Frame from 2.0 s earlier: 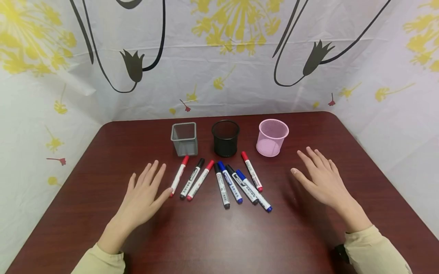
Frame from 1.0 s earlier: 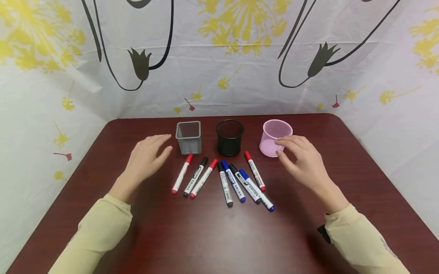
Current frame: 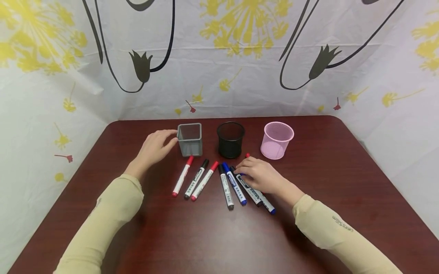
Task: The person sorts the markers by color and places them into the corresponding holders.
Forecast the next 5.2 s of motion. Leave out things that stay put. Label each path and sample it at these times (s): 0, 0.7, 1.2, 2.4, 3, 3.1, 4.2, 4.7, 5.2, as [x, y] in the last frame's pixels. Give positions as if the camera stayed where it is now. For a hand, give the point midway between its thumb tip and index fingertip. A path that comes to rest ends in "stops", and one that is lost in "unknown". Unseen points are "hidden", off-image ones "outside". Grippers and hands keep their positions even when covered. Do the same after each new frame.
blue-capped white marker: [235, 184] [235, 184] [234, 188] [232, 174] [228, 153] [227, 147] [204, 112] [197, 105] [193, 106]
right hand: [242, 175] [237, 185] [238, 186] [234, 175] [229, 154] [228, 148] [206, 110] [199, 103] [194, 104]

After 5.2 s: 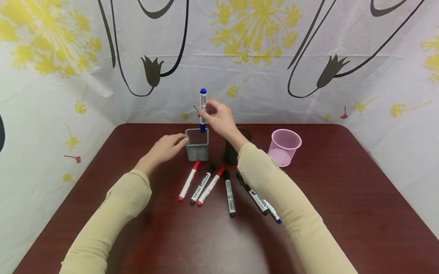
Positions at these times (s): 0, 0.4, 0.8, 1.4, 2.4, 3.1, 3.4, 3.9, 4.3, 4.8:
blue-capped white marker: [203, 110] [202, 117] [203, 141] [197, 142] stops
blue-capped white marker: [268, 205] [268, 205] [268, 205] [268, 205] [268, 205] [268, 205] [270, 205] [268, 211] [265, 212] [264, 214]
right hand: [204, 109] [203, 115] [205, 119] [220, 118] [244, 159] [264, 192] [264, 195] [264, 201] stops

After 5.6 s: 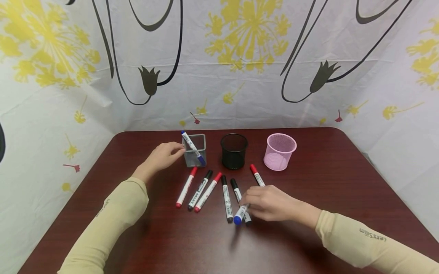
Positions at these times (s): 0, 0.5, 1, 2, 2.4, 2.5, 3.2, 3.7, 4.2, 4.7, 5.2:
blue-capped white marker: [244, 209] [234, 201] [232, 195] [239, 168] [236, 160] [234, 156] [225, 141] [214, 134] [207, 126] [202, 120] [199, 119]
right hand: [248, 208] [239, 206] [235, 202] [241, 172] [238, 164] [236, 161] [227, 145] [216, 136] [209, 129] [204, 122] [202, 121]

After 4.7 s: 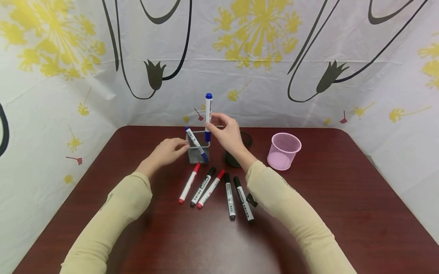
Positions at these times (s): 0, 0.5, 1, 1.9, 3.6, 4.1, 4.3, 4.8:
blue-capped white marker: [209, 117] [206, 116] [203, 116] [196, 143] stops
right hand: [211, 120] [209, 118] [205, 119] [209, 124] [251, 129] [260, 133] [260, 135] [255, 141]

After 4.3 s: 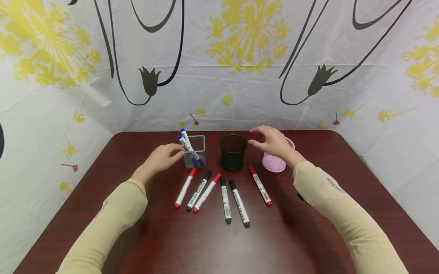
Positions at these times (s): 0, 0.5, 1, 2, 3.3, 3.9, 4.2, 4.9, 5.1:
black-capped white marker: [199, 191] [199, 191] [199, 191] [199, 191] [195, 193] [198, 197] [203, 198] [209, 183] [210, 179]
left hand: [188, 152] [186, 152] [188, 162] [196, 191] [201, 202] [204, 203] [207, 201] [215, 183] [216, 178]
right hand: [253, 137] [248, 143] [244, 144] stops

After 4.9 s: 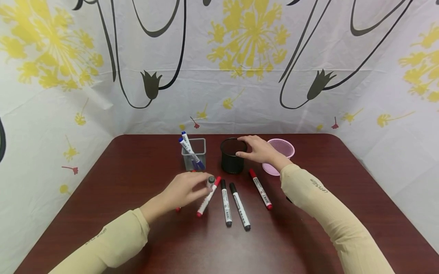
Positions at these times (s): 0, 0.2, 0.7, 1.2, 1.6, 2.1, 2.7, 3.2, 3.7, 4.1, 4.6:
black-capped white marker: [210, 185] [211, 182] [215, 171] [217, 153] [220, 147] [221, 138] [225, 134] [229, 131] [229, 131] [231, 132] [231, 149]
left hand: [215, 185] [217, 180] [220, 170] [223, 152] [227, 143] [229, 132] [231, 126] [236, 123] [236, 123] [238, 125] [237, 127]

